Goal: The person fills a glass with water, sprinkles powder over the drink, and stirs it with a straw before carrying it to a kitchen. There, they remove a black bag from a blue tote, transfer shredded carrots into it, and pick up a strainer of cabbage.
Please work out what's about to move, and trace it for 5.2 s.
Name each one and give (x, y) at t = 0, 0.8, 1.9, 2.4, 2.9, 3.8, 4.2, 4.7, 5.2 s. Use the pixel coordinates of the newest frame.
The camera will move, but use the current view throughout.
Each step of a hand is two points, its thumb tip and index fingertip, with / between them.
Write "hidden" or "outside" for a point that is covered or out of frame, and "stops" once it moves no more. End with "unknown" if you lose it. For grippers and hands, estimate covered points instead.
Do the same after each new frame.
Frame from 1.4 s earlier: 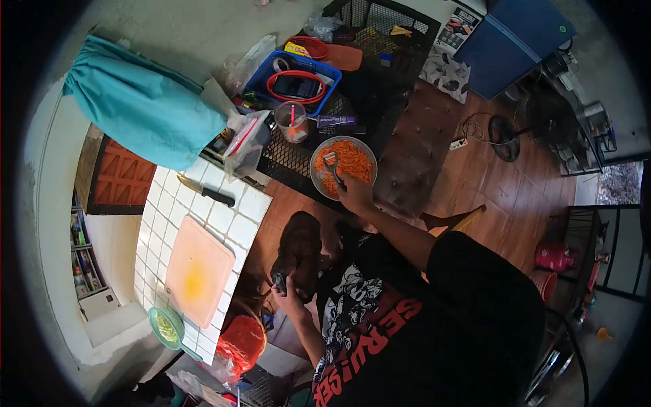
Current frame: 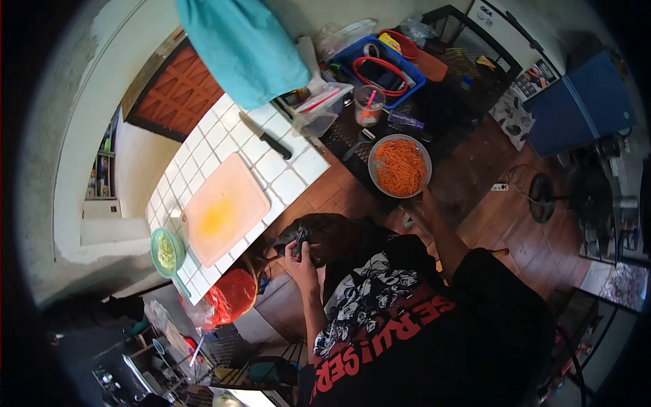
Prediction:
black plastic bag: (320, 239) (304, 261) (253, 280) (255, 281) (282, 296) (281, 290) (277, 289) (278, 268) (317, 242)
round pale gray plate: (400, 166) (394, 205) (305, 277) (295, 267) (304, 250) (287, 257) (295, 262) (343, 240) (401, 171)
shredded carrots: (400, 167) (396, 203) (313, 275) (301, 257) (301, 255) (290, 272) (284, 280) (300, 263) (314, 249)
left hand: (305, 242)/(301, 241) (290, 261)/(286, 255) (278, 283)/(278, 275) (258, 295)/(258, 282) (267, 289)/(266, 278) (256, 270)/(256, 263) (258, 273)/(257, 258) (269, 264)/(268, 250) (285, 265)/(283, 255)
right hand: (423, 183)/(421, 183) (423, 212)/(421, 204) (326, 261)/(321, 252) (323, 253)/(323, 230) (340, 249)/(327, 230) (333, 254)/(317, 239) (344, 251)/(341, 236) (387, 237)/(387, 227) (420, 184)/(419, 180)

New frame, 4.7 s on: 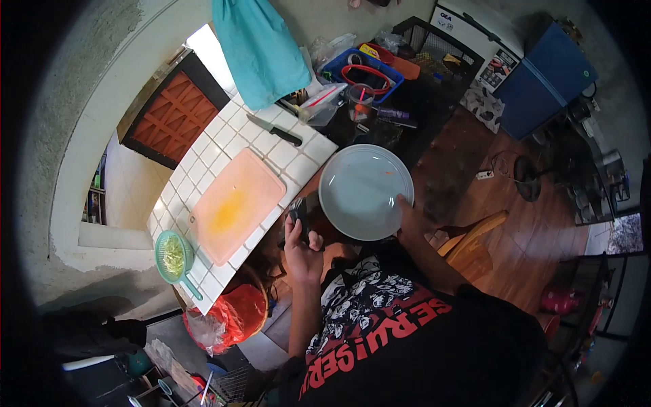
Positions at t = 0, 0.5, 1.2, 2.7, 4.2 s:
black plastic bag: (310, 219) (341, 200) (338, 190) (136, 219) (132, 205)
round pale gray plate: (366, 192) (396, 156) (389, 147) stops
shredded carrots: (330, 217) (339, 208) (326, 197) (136, 219) (131, 205)
green strainer of cabbage: (173, 255) (173, 255) (173, 255) (173, 255) (149, 249)
left hand: (298, 223)/(296, 210) (311, 230)/(308, 222) (309, 233)/(296, 221) (131, 240)/(113, 232) (118, 299)/(107, 298)
right hand: (401, 195)/(398, 190) (414, 169)/(413, 168) (409, 159)/(413, 157) (163, 152)/(153, 161) (119, 282)/(132, 290)

